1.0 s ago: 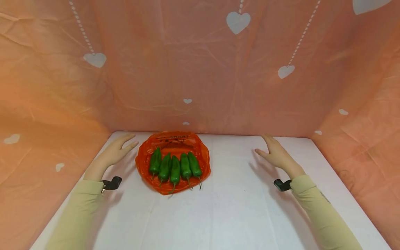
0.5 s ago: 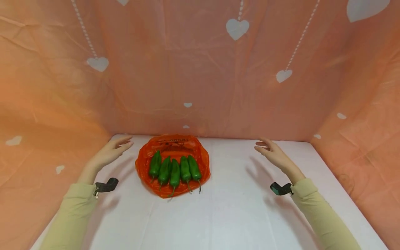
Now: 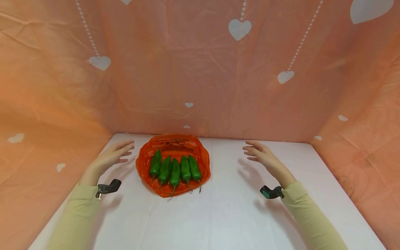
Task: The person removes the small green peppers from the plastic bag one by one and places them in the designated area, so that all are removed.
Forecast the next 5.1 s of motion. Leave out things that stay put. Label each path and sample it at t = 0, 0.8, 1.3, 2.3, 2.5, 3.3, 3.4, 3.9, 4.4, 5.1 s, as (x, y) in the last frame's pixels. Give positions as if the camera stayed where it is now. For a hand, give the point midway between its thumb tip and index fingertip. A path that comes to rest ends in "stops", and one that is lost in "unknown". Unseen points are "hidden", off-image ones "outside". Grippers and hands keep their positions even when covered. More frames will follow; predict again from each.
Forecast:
left hand: (130, 145) (134, 152) (135, 155) (138, 159) stops
right hand: (244, 145) (220, 151) (208, 156) (202, 159) (201, 159) (196, 163) (195, 164) (192, 163) (191, 165) (194, 162)

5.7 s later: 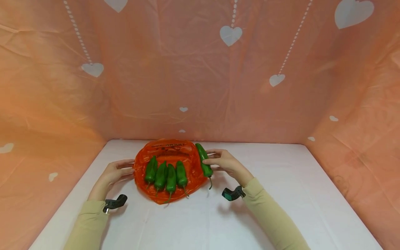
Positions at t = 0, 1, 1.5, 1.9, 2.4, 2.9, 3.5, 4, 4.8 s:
small green pepper: (204, 161) (232, 158) (232, 161) (229, 161) (227, 162) stops
right hand: (201, 158) (229, 155) (228, 157) (226, 157) (223, 159) (223, 158) (226, 158) (226, 158) (233, 152)

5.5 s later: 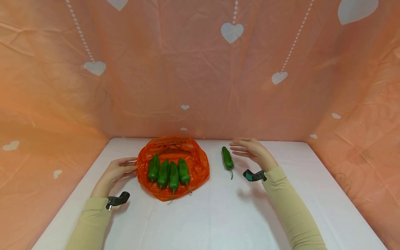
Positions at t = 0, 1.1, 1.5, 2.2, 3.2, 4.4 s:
right hand: (231, 142) (204, 152) (197, 158) (190, 164) (183, 166) (181, 167)

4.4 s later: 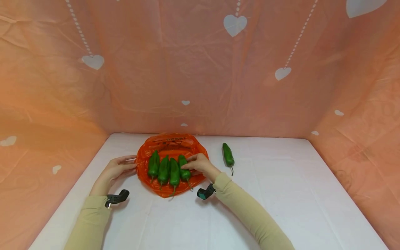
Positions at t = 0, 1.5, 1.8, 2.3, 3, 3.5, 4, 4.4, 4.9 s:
small green pepper: (184, 168) (182, 167) (183, 163) (194, 156) (215, 154) (227, 153) (239, 153) (244, 154) (244, 154)
right hand: (181, 164) (180, 164) (181, 160) (192, 153) (215, 151) (227, 151) (239, 151) stops

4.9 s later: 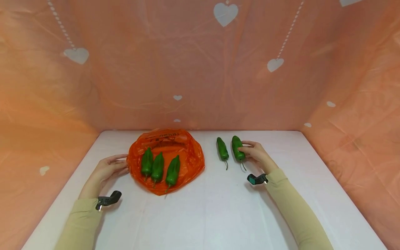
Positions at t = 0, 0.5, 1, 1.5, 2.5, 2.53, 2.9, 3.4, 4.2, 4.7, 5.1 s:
right hand: (237, 146) (235, 146) (234, 146) (234, 147) (237, 148) (237, 148) (241, 146) (243, 134) (218, 133) (201, 139) (190, 147)

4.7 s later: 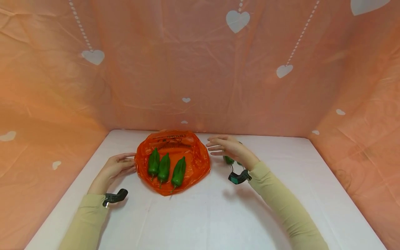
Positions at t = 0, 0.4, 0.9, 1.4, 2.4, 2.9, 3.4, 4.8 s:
right hand: (207, 141) (196, 148) (189, 154) (187, 154) (183, 158) (181, 161) stops

